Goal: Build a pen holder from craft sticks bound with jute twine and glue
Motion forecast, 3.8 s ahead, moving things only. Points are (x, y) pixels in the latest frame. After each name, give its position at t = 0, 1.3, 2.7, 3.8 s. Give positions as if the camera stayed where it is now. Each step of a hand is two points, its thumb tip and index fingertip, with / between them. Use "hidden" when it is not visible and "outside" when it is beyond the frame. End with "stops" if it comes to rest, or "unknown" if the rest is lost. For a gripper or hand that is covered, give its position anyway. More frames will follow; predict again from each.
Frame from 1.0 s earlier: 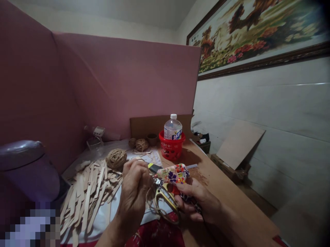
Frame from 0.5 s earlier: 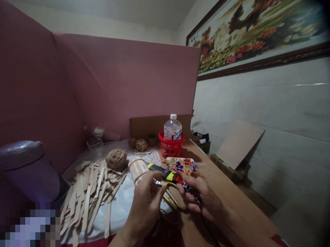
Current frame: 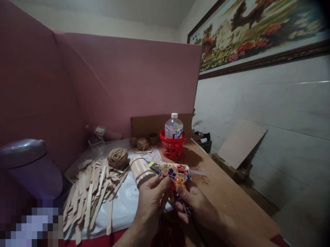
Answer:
floral hot glue gun: (178, 174) (180, 171) (181, 174) (179, 191)
length of jute twine: (167, 185) (163, 184) (156, 186) (161, 179)
left hand: (172, 177)/(171, 182) (166, 175)/(166, 177) (158, 173)/(159, 176) (164, 179)/(164, 184)
right hand: (176, 184)/(172, 192) (180, 174)/(179, 197) (178, 182)/(174, 202) (173, 204)/(171, 187)

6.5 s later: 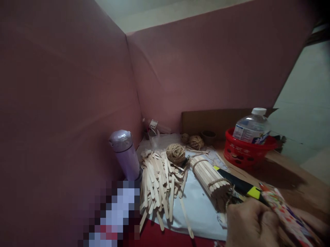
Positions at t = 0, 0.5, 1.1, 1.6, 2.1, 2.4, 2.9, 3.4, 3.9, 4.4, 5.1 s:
floral hot glue gun: hidden hidden (292, 224) outside (315, 202) (309, 204) outside stops
craft stick pen holder: (210, 180) (210, 180) (210, 180) (210, 180) (210, 180) (210, 180) (217, 179) (225, 163) (231, 162) (235, 165) (248, 169)
length of jute twine: (232, 193) (235, 192) (240, 190) (231, 182) (213, 160) (211, 160) (208, 161) (235, 179) (248, 188) (251, 192) (260, 197)

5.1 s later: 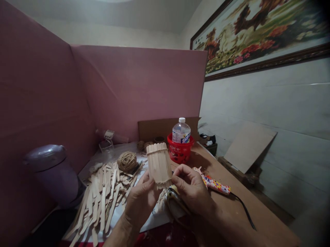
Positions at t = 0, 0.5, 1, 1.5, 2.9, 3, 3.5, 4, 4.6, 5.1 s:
left hand: (155, 178)/(159, 159) (160, 178)/(161, 160) (155, 181)/(157, 159) (155, 178)/(159, 159) (159, 175)/(158, 161) (156, 173)/(157, 159) (153, 172)/(161, 161) (153, 172)/(159, 159) (156, 176)/(158, 161) (152, 175)/(160, 166)
right hand: (171, 176)/(174, 181) (170, 177)/(173, 183) (172, 177)/(173, 182) (173, 176)/(174, 182) (168, 182)/(171, 187) (169, 180)/(172, 185) (172, 176)/(174, 181) stops

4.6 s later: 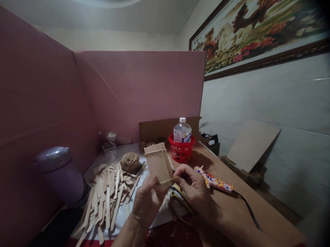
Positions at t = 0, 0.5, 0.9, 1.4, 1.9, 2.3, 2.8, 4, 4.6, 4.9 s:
craft stick pen holder: (159, 164) (159, 166) (161, 166) (161, 163) (161, 163) (160, 163) (161, 163) (152, 162) stops
length of jute twine: (169, 181) (168, 181) (170, 179) (170, 178) (170, 179) (168, 180) (169, 178) (172, 179) (169, 173) (170, 169)
left hand: (158, 175)/(160, 161) (154, 174)/(162, 165) (155, 173)/(162, 162) (167, 180)/(165, 164) (159, 180)/(160, 177) (160, 179)/(163, 164) (149, 168)/(162, 161) (141, 169)/(158, 167) (155, 172)/(155, 163) (166, 174)/(151, 162)
right hand: (173, 176)/(176, 182) (174, 175)/(176, 180) (175, 174)/(179, 179) (175, 173)/(176, 178) (176, 176)/(176, 181) (174, 177)/(177, 182) (175, 174)/(179, 180) (181, 174)/(177, 181) (182, 173)/(177, 179) (180, 171)/(175, 174)

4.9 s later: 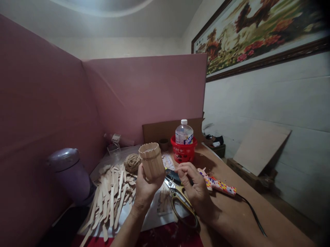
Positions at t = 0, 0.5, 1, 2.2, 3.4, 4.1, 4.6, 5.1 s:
craft stick pen holder: (152, 161) (156, 165) (156, 163) (158, 164) (160, 169) (154, 163) (156, 166) (158, 166)
length of jute twine: (171, 169) (171, 172) (171, 174) (169, 176) (170, 178) (168, 192) (171, 172) (151, 213)
left hand: (167, 175)/(153, 163) (171, 183)/(158, 167) (171, 180)/(158, 167) (165, 176)/(164, 164) (159, 176)/(163, 173) (160, 176)/(154, 159) (152, 171)/(163, 171) (154, 166)/(162, 163)
right hand: (180, 172)/(176, 175) (174, 177)/(172, 178) (172, 179)/(174, 182) (178, 175)/(173, 180) (177, 172)/(179, 176) (186, 214)/(178, 215) (192, 175)/(191, 179) (181, 216)/(174, 224)

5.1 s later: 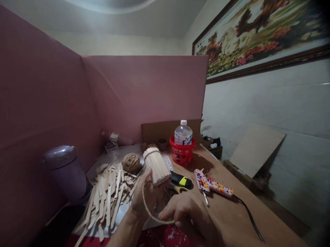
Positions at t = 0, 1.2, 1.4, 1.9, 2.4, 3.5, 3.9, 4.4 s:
floral hot glue gun: (208, 184) (210, 170) (210, 169) (207, 180) (201, 192) (197, 204) (207, 196) (208, 183)
length of jute twine: (150, 213) (167, 198) (167, 197) (168, 201) (158, 212) (168, 202) (168, 199) (166, 196)
left hand: (153, 165)/(161, 163) (154, 169)/(155, 164) (153, 169)/(155, 164) (154, 168)/(157, 162) (151, 168)/(160, 164) (157, 173)/(156, 166) (157, 176)/(154, 166) (153, 170)/(154, 169)

